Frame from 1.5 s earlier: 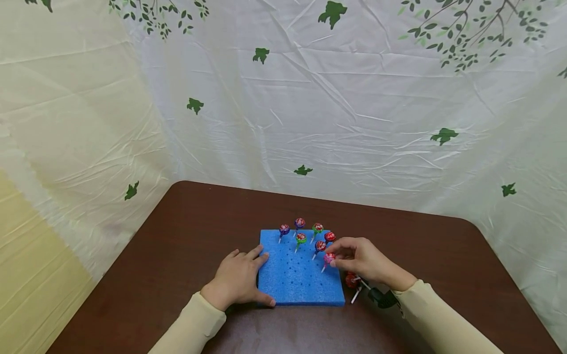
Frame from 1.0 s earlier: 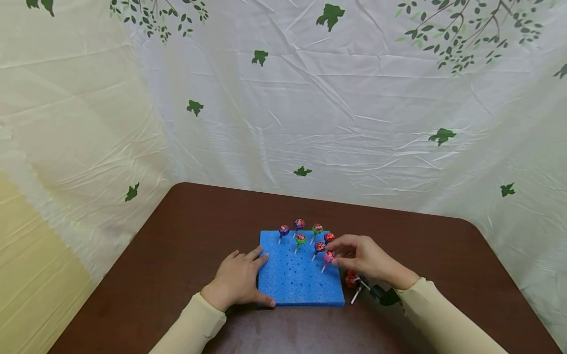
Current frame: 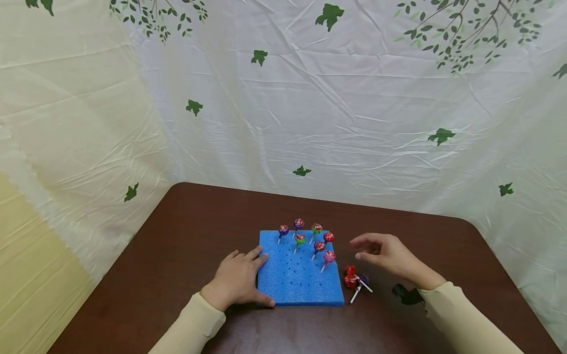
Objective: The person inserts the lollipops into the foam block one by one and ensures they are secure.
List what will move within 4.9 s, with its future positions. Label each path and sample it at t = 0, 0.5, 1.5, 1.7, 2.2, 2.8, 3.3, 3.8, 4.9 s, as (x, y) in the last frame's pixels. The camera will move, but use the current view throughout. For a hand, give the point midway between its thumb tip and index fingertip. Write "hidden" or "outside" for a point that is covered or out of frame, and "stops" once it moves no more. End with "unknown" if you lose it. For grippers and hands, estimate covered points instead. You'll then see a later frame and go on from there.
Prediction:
red lollipop: (351, 271) (351, 271) (353, 267) (353, 267) (353, 263) (357, 248) (356, 238) (341, 230) (299, 237)
right hand: (361, 249) (356, 258) (356, 263) (355, 263) (355, 260) (362, 246) (360, 236) (345, 228) (306, 236)

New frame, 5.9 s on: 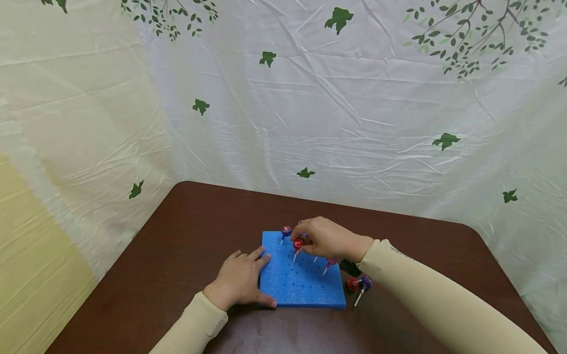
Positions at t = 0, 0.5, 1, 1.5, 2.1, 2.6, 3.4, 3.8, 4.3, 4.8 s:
right hand: (304, 245) (304, 245) (305, 244) (305, 246) (305, 249) (305, 249) (307, 244) (325, 235) (356, 242) (368, 259)

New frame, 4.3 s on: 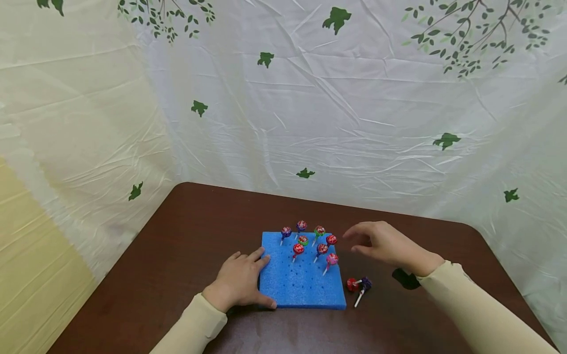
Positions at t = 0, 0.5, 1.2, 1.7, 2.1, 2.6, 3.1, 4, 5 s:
purple lollipop: (366, 284) (366, 284) (366, 284) (366, 284) (367, 282) (375, 265) (369, 243) (332, 241) (298, 256)
right hand: (356, 244) (368, 260) (370, 278) (370, 281) (372, 280) (382, 262) (375, 243) (338, 239) (306, 255)

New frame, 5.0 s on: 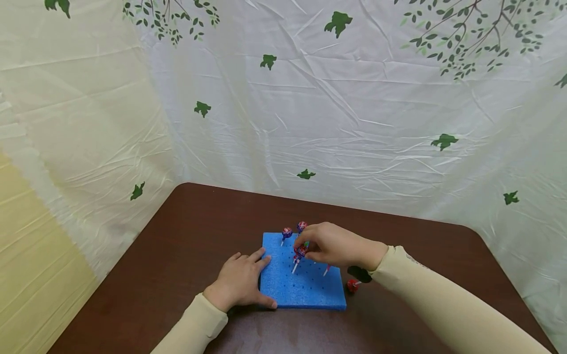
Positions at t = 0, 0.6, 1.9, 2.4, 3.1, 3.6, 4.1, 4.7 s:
purple lollipop: (300, 254) (295, 257) stops
right hand: (308, 253) (301, 255) (298, 260) (298, 260) (306, 252) (339, 235) (364, 252) (360, 269)

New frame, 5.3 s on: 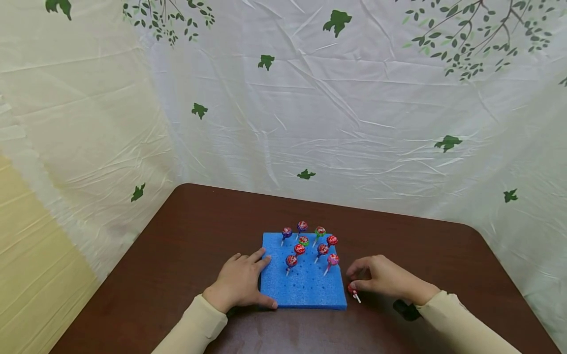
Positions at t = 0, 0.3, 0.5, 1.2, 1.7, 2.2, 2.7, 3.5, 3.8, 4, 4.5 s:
red lollipop: (353, 288) (353, 289) (352, 291) (355, 289) (361, 265) (348, 252) (326, 254) (310, 267) (308, 270) (307, 270) hidden
right hand: (356, 280) (356, 283) (356, 286) (357, 286) (364, 263) (352, 250) (333, 253) (317, 265) stops

